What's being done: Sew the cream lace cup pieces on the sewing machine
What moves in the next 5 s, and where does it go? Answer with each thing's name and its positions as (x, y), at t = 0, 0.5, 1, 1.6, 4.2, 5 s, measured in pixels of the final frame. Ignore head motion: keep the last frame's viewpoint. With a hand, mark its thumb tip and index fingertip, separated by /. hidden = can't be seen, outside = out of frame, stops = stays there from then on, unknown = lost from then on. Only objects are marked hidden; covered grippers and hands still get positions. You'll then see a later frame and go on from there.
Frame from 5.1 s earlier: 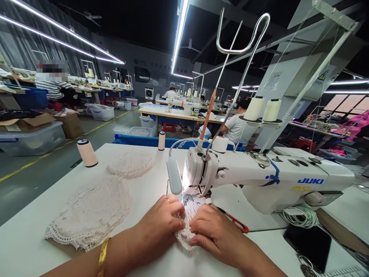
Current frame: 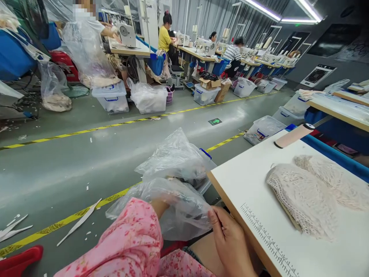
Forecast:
clear plastic bag: (170, 208) (161, 210) (152, 212) (152, 212) hidden hidden
light blue paper ticket with QR codes: hidden hidden (179, 239) outside hidden hidden
right hand: (210, 212)/(203, 216) (195, 208)/(193, 207) (220, 244)/(212, 232) outside outside outside

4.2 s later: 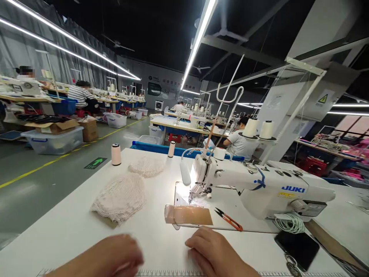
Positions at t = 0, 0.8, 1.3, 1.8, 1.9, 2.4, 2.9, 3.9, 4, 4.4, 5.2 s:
cream lace cup piece: hidden (187, 217) (193, 220) (193, 218) (193, 216) (193, 207) (192, 203) (191, 198) (191, 197) (184, 202) (184, 224)
left hand: (143, 245)/(146, 246) (181, 206)/(181, 212) (184, 218)/(187, 220) (186, 215)/(188, 218) (186, 214)/(188, 216) (185, 223)/(190, 228) (184, 217)/(191, 221) (185, 207)/(189, 208) (185, 207)/(189, 206) (182, 212)/(178, 215) (181, 200)/(181, 208)
right hand: (193, 251)/(184, 251) (199, 216)/(193, 218) (202, 217)/(195, 220) (202, 216)/(194, 217) (203, 215)/(194, 216) (203, 218)/(194, 219) (204, 215)/(193, 213) (204, 209)/(192, 200) (204, 209)/(192, 199) (197, 216)/(185, 206) (192, 219)/(191, 214)

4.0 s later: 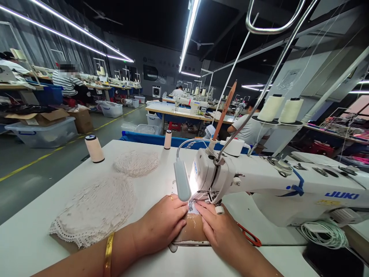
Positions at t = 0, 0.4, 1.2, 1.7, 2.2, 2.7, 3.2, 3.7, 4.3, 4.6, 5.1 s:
cream lace cup piece: (191, 203) (181, 214) (180, 254) (187, 256) (187, 258) (186, 259) (190, 259) (189, 261) (190, 263) (190, 266) outside
left hand: (183, 219)/(189, 217) (179, 228)/(174, 232) (176, 214)/(176, 226) (181, 219)/(196, 217) (182, 219)/(190, 227) (183, 220)/(187, 232) (182, 221)/(192, 224) (181, 225)/(194, 227) (181, 219)/(186, 233) (180, 220)/(188, 230) (197, 257)/(198, 260)
right hand: (208, 218)/(193, 205) (200, 233)/(183, 221) (193, 246)/(191, 236) (196, 228)/(196, 239) (195, 230)/(199, 242) (195, 231)/(196, 239) (200, 228)/(197, 233) (200, 232)/(194, 236) (201, 232)/(194, 236) (199, 232)/(193, 234) (211, 251)/(212, 259)

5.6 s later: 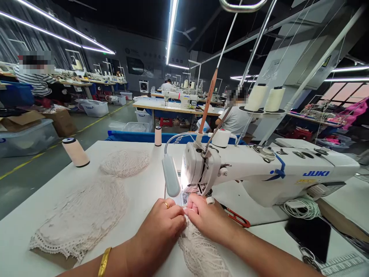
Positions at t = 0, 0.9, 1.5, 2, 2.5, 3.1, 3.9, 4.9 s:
cream lace cup piece: (199, 249) (197, 239) (197, 235) (189, 209) (191, 204) (188, 207) stops
left hand: (181, 218)/(182, 230) (180, 218)/(183, 220) (180, 217)/(185, 218) (177, 216)/(184, 218) (183, 210)/(182, 215) (180, 212)/(180, 223) (179, 222)/(185, 225) (177, 201)/(181, 206)
right hand: (192, 210)/(192, 212) (196, 211)/(186, 210) (197, 208)/(189, 210) (194, 219)/(193, 225) (195, 205)/(193, 213) (190, 222)/(192, 229) (192, 224)/(188, 223) (193, 212)/(185, 211)

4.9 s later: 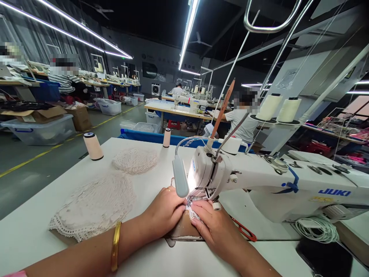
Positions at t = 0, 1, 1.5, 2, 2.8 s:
cream lace cup piece: (192, 209) (188, 219) (186, 219) (185, 207) (187, 203)
left hand: (182, 202)/(185, 208) (182, 216)/(182, 226) (182, 213)/(182, 222) (181, 226)/(186, 234) (182, 208)/(180, 213)
right hand: (197, 215)/(189, 213) (200, 218)/(191, 221) (200, 217)/(190, 220) (200, 222)/(193, 228) (197, 214)/(190, 203)

